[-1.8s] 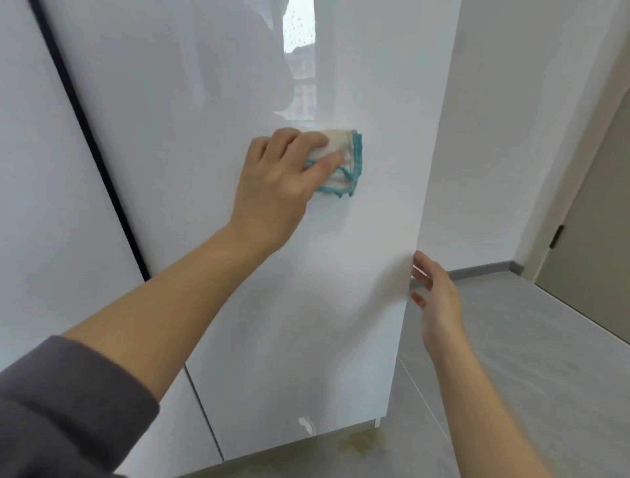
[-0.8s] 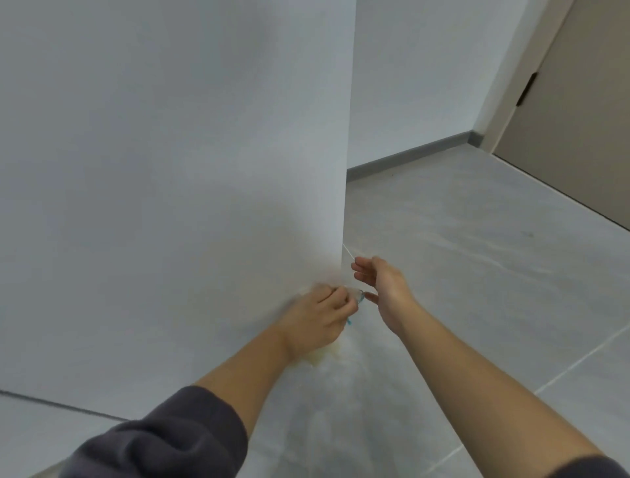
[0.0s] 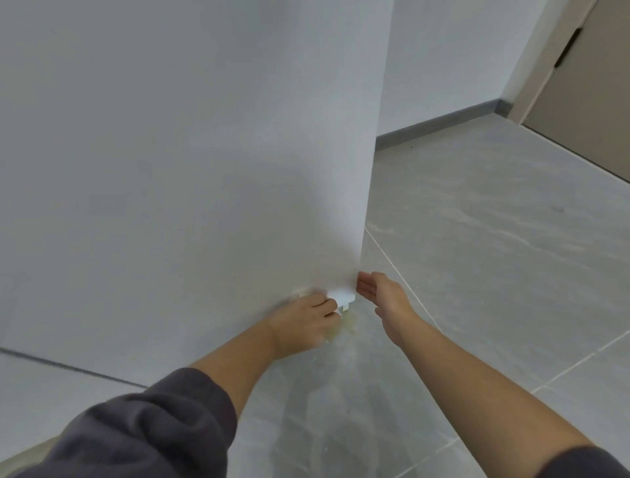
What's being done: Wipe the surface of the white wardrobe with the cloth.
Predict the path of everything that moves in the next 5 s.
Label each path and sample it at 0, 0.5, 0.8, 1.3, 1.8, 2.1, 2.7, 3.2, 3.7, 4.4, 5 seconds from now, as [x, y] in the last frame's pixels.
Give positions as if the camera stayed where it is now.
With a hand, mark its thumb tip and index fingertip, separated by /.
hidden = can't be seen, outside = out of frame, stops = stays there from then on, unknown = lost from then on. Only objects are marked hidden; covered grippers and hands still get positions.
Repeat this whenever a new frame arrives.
cream cloth with teal trim: [304, 296] [217, 359] [129, 345] [271, 298] [294, 305] [219, 332] [164, 391] [99, 388] [31, 427] hidden hidden
left hand: [307, 313]/[302, 323] [191, 360]/[182, 371] [154, 377]/[140, 390] [283, 320]/[278, 331] [291, 327]/[288, 340] [215, 364]/[205, 375] [125, 414]/[152, 395] [94, 404]/[81, 380] [8, 473]/[8, 412] outside unknown
right hand: [373, 278]/[354, 277] [354, 297]/[347, 304] [349, 294]/[342, 297] [373, 291]/[363, 285] [373, 307]/[361, 303] [329, 327]/[319, 330] [256, 364]/[245, 367] [136, 457]/[118, 417] outside/[82, 401] unknown

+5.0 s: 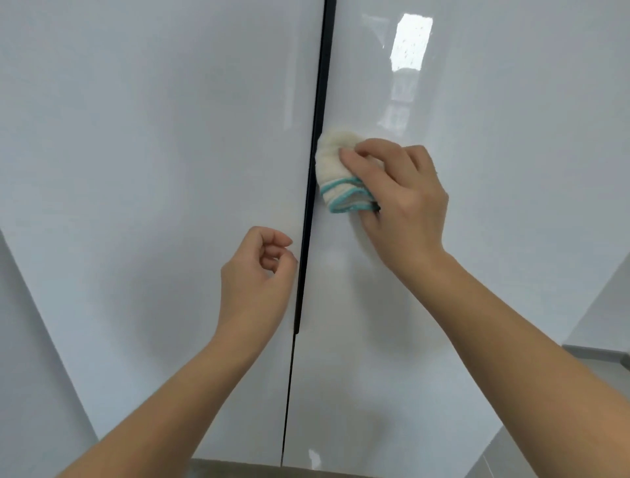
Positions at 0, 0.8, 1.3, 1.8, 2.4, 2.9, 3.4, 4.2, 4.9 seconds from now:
cream cloth with teal trim: [341, 174] [316, 441] [333, 376] [372, 257] [354, 409] [328, 340] [343, 420] [448, 228] [408, 397]
left hand: [281, 254]/[290, 243] [284, 353]/[283, 357] [297, 309]/[285, 320] [313, 251]/[303, 252] [298, 272]/[307, 272] [298, 272]/[302, 276] [294, 275]/[304, 276] [390, 212]/[398, 202] [369, 393]/[368, 393]
right hand: [366, 176]/[348, 151] [305, 446]/[304, 447] [343, 367]/[337, 370] [379, 245]/[367, 235] [341, 442]/[343, 439] [338, 322]/[325, 320] [331, 467]/[339, 466] [467, 218]/[453, 211] [425, 376]/[410, 373]

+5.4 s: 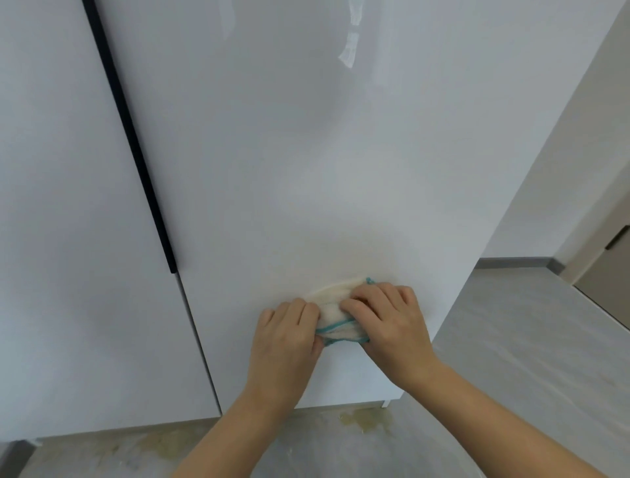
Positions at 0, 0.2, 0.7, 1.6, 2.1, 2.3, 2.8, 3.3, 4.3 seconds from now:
cream cloth with teal trim: [337, 312] [338, 275] outside [386, 302] [357, 376] [354, 382] [369, 348] [369, 320] [396, 323]
left hand: [306, 333]/[310, 326] [300, 286]/[302, 279] outside [361, 309]/[365, 314] [339, 384]/[336, 394] [333, 397]/[338, 402] [336, 336]/[346, 339] [336, 324]/[354, 324] [367, 319]/[369, 333]
right hand: [354, 309]/[347, 300] [362, 269]/[362, 262] outside [399, 316]/[388, 306] [367, 404]/[363, 400] [363, 419]/[355, 407] [395, 351]/[381, 335] [385, 337]/[383, 317] [404, 329]/[412, 334]

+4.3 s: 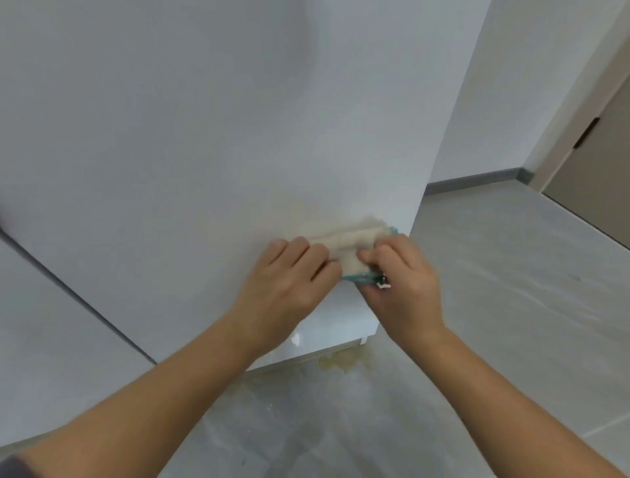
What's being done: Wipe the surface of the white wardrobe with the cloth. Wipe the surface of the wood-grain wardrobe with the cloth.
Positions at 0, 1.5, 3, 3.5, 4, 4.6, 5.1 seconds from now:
cream cloth with teal trim: [348, 252] [324, 334] [265, 361] [231, 371] hidden hidden hidden
left hand: [311, 254]/[316, 270] [306, 337]/[305, 350] [240, 380]/[247, 390] [199, 394]/[212, 396] unknown
right hand: [360, 258]/[368, 262] [328, 357]/[330, 348] [278, 404]/[271, 388] [243, 398]/[239, 384] unknown

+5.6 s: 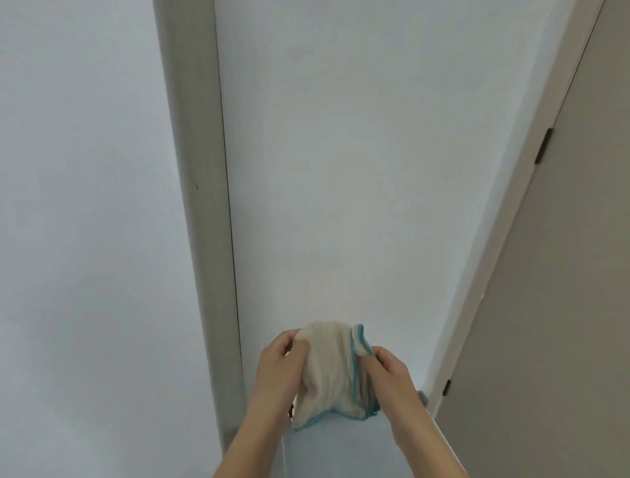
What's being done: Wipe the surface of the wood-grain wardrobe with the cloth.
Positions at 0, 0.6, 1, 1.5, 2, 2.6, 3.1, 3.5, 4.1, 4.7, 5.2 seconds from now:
cream cloth with teal trim: [332, 374] [315, 274] [297, 224] [261, 172] outside outside outside outside outside outside outside
left hand: [305, 346]/[318, 340] [302, 256]/[296, 253] [273, 216]/[283, 210] [249, 149]/[257, 144] outside outside outside outside outside outside outside
right hand: [357, 354]/[358, 370] [323, 260]/[318, 256] [294, 220]/[290, 210] [265, 164]/[254, 158] outside outside outside outside outside outside outside

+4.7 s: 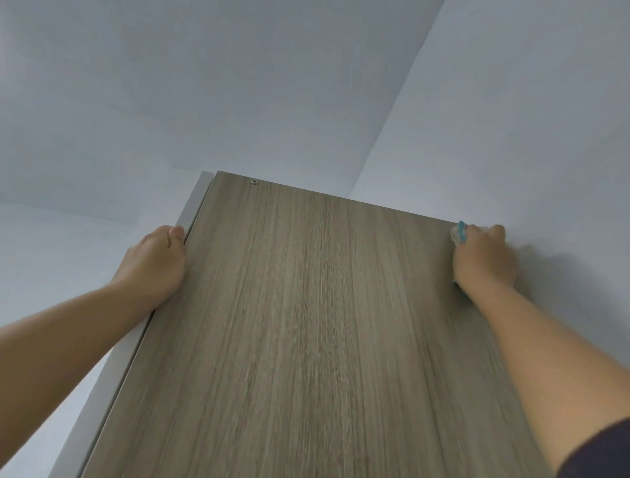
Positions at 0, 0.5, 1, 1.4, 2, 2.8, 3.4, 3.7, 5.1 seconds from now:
cream cloth with teal trim: [460, 235] [239, 201] [330, 221] [475, 273] [511, 295] [333, 247] [187, 277] [180, 283] [538, 338]
left hand: [173, 223]/[180, 255] [180, 225]/[202, 243] [169, 228]/[191, 253] [169, 230]/[170, 265] [168, 231]/[166, 265] [169, 233]/[194, 256] [177, 232]/[194, 232] [177, 232]/[189, 226] [128, 294]/[161, 299]
right hand: [473, 247]/[474, 240] [248, 206]/[248, 188] [334, 230]/[340, 204] [481, 280]/[486, 261] [518, 296]/[522, 287] [331, 250]/[340, 228] [186, 302]/[184, 259] [186, 307]/[188, 286] [546, 343]/[558, 336]

